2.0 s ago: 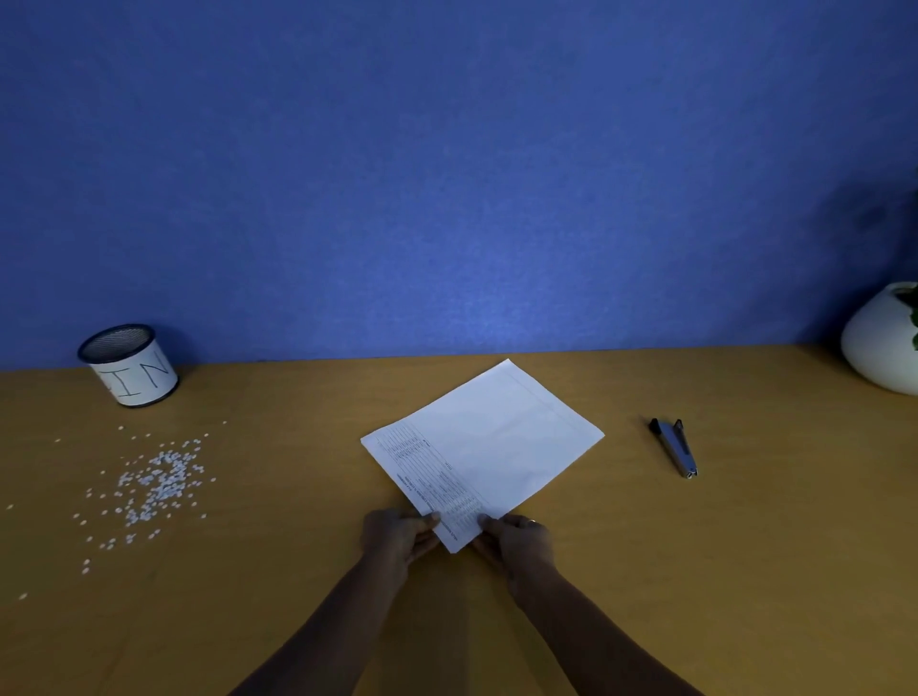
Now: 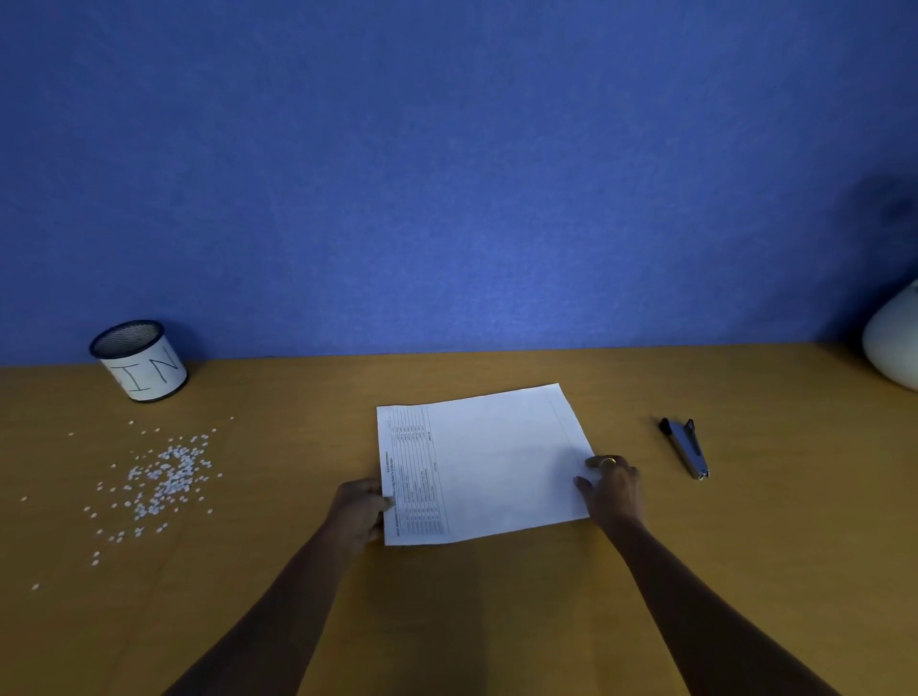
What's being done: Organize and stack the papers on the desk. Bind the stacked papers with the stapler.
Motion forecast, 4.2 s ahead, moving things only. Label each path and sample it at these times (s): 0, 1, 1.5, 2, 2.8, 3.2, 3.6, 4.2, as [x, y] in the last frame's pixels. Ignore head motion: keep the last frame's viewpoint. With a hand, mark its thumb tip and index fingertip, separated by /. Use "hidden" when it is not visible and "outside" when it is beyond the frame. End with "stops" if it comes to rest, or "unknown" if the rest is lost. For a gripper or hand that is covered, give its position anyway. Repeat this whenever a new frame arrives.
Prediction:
stack of white printed papers: [483, 465] [490, 449] [500, 453] [510, 457] [494, 447] [498, 446] [500, 445] [463, 428]
left hand: [391, 505]/[398, 490] [375, 466]/[380, 466] unknown
right hand: [579, 476]/[591, 459] [580, 433]/[577, 436] unknown

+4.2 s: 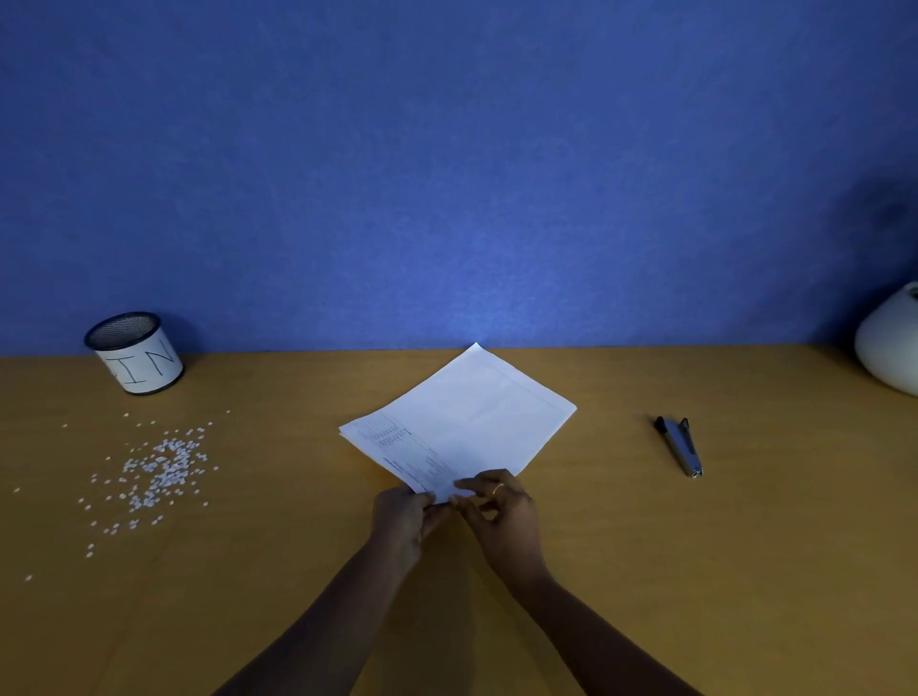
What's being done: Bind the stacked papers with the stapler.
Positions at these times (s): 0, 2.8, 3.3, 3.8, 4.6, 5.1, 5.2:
stack of white printed papers: [460, 423] [456, 437] [460, 434] [464, 434] [451, 437] [435, 434] [426, 433]
blue and silver stapler: [680, 446] hidden [568, 473] [524, 529] [519, 517] [521, 534] [515, 542]
left hand: [437, 499]/[439, 484] [444, 530]/[437, 517] [452, 523]/[449, 506] [461, 513]/[463, 501] [458, 506]/[454, 504] [450, 499]/[445, 501] [446, 495]/[442, 501]

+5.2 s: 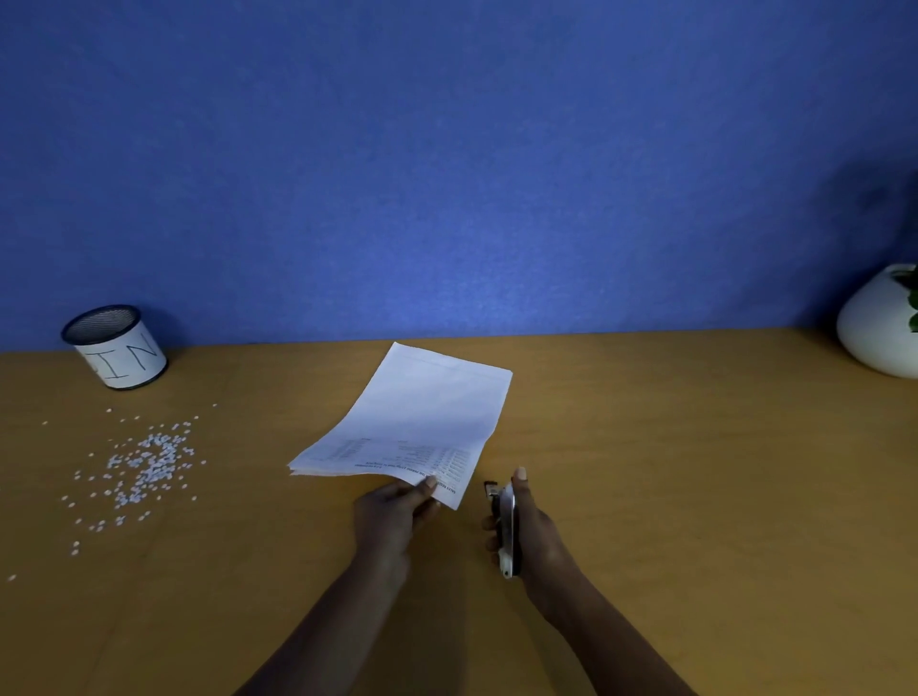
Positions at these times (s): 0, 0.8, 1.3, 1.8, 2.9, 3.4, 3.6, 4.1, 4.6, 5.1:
blue and silver stapler: [506, 527] [473, 527] [472, 529] [475, 528] [471, 536] [472, 532] [476, 528] [477, 525] [485, 519] [533, 466]
left hand: [438, 483]/[434, 489] [440, 477]/[438, 490] [442, 478]/[440, 493] [443, 481]/[441, 493] [469, 481]/[461, 482] [472, 476]/[462, 471] [472, 470]/[460, 462] [448, 475]/[459, 478] [447, 482]/[446, 469] [438, 484]/[428, 473]
right hand: [513, 468]/[477, 507] [460, 469]/[439, 496] [455, 473]/[441, 498] [457, 469]/[444, 495] [445, 487]/[441, 506] [447, 486]/[443, 504] [451, 478]/[442, 497] [455, 471]/[435, 496] [479, 460]/[449, 494] [525, 441]/[520, 464]

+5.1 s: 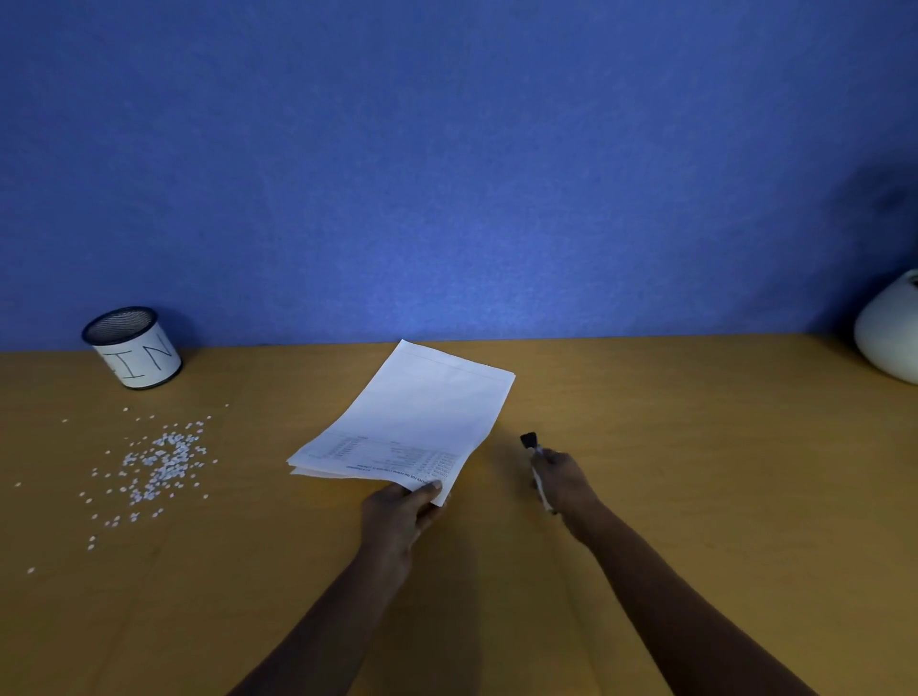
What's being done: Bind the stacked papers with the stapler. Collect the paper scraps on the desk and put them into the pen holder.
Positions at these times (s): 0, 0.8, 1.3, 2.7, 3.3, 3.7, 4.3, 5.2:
stack of white printed papers: [416, 419] [414, 417] [392, 377] [400, 400] [407, 395] [416, 391] [476, 413] [445, 413]
blue and silver stapler: [539, 471] [605, 432] [615, 444] stops
left hand: [443, 487]/[434, 476] [438, 487]/[418, 468] [410, 386]/[405, 393] [458, 186]/[466, 104] [456, 178]/[466, 99] [447, 173]/[453, 104] [458, 186]/[468, 140] [459, 178]/[427, 85]
right hand: [531, 445]/[527, 468] [613, 446]/[619, 431] [529, 379]/[529, 359] [447, 190]/[467, 172] [466, 183]/[470, 158] [483, 186]/[494, 133] [470, 217]/[459, 181] [473, 206]/[456, 218]

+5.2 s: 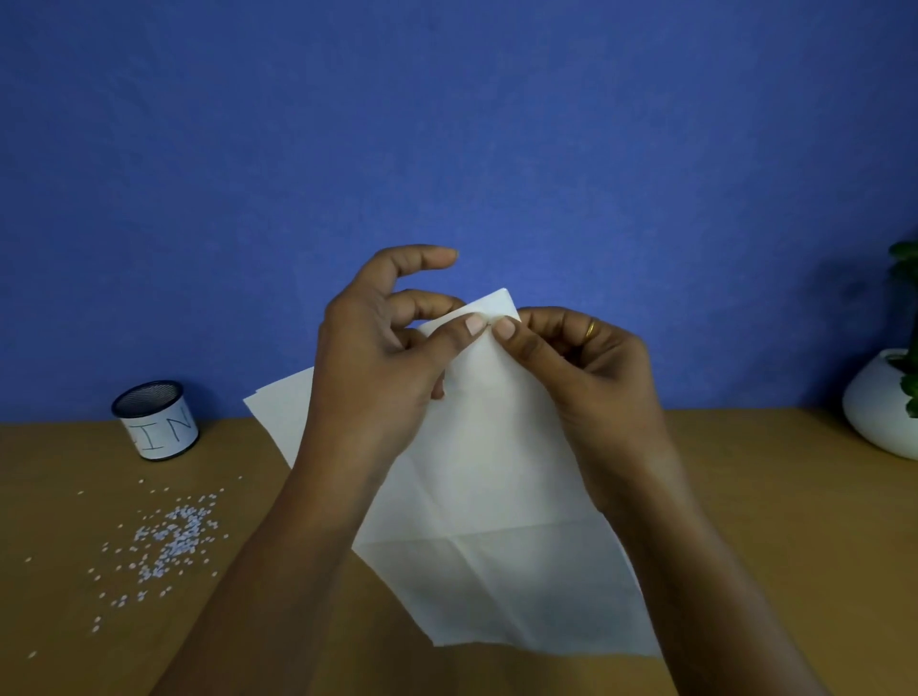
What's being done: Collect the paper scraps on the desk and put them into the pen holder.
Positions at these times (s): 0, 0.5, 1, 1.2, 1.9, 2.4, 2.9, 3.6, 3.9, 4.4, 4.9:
stack of white printed papers: [473, 495] [477, 511] [473, 500] [485, 479] [490, 481] [476, 447] [481, 456] [480, 510] stops
left hand: [484, 304]/[464, 244] [477, 300]/[458, 251] [478, 302]/[462, 253] [474, 321]/[449, 285] [416, 347]/[437, 328] [396, 331]/[416, 313] [408, 435]/[403, 413] [410, 547]/[418, 515] [405, 549]/[400, 515] [420, 546]/[399, 516] [391, 538]/[367, 509]
right hand: [495, 324]/[482, 334] [500, 321]/[480, 325] [499, 320]/[480, 324] [510, 305]/[494, 308] [461, 369]/[445, 325] [540, 456]/[528, 439] [548, 492]/[533, 487] [544, 524]/[548, 511] [531, 528]/[550, 500] [528, 528]/[552, 496] [489, 519]/[510, 487]

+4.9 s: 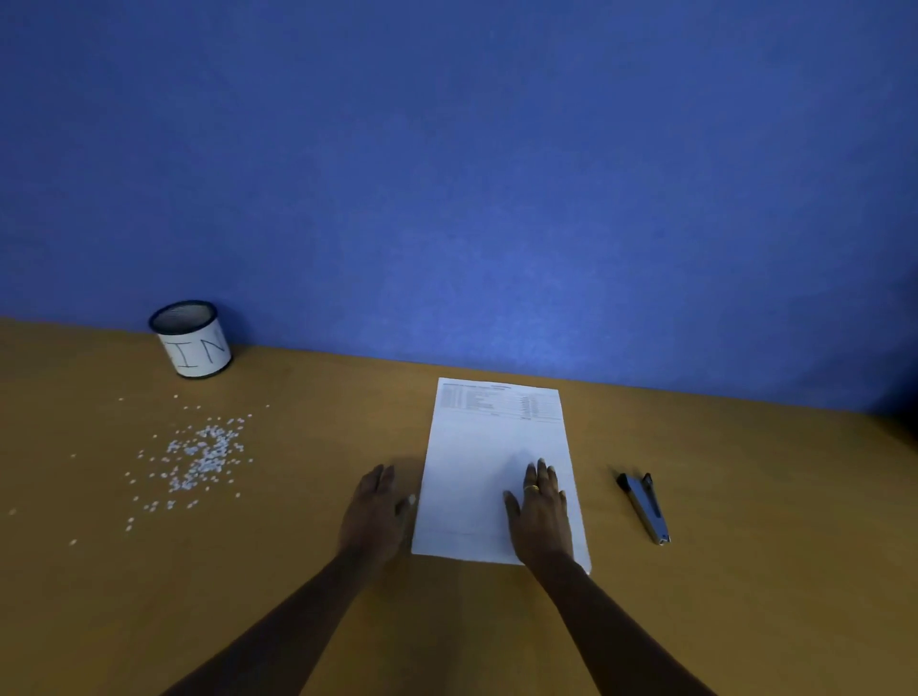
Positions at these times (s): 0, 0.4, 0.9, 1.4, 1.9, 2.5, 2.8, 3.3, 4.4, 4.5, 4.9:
bunch of small white paper scraps: [205, 455] [205, 455] [205, 455] [201, 442] [171, 444] [183, 447] [186, 438] [177, 312] hidden hidden hidden
left hand: [409, 489]/[388, 456] [267, 481]/[255, 452] [100, 460]/[100, 429] [97, 433]/[98, 404] [109, 429]/[102, 404] [91, 426]/[102, 409] [86, 425]/[102, 411] stops
right hand: [510, 485]/[536, 455] [382, 470]/[406, 440] [228, 464]/[252, 433] [197, 454]/[234, 426] [153, 474]/[159, 483] [189, 451]/[192, 452] [189, 443]/[183, 436] [180, 317]/[184, 314] [186, 307]/[178, 304] [191, 307]/[185, 304] [252, 400]/[255, 389]

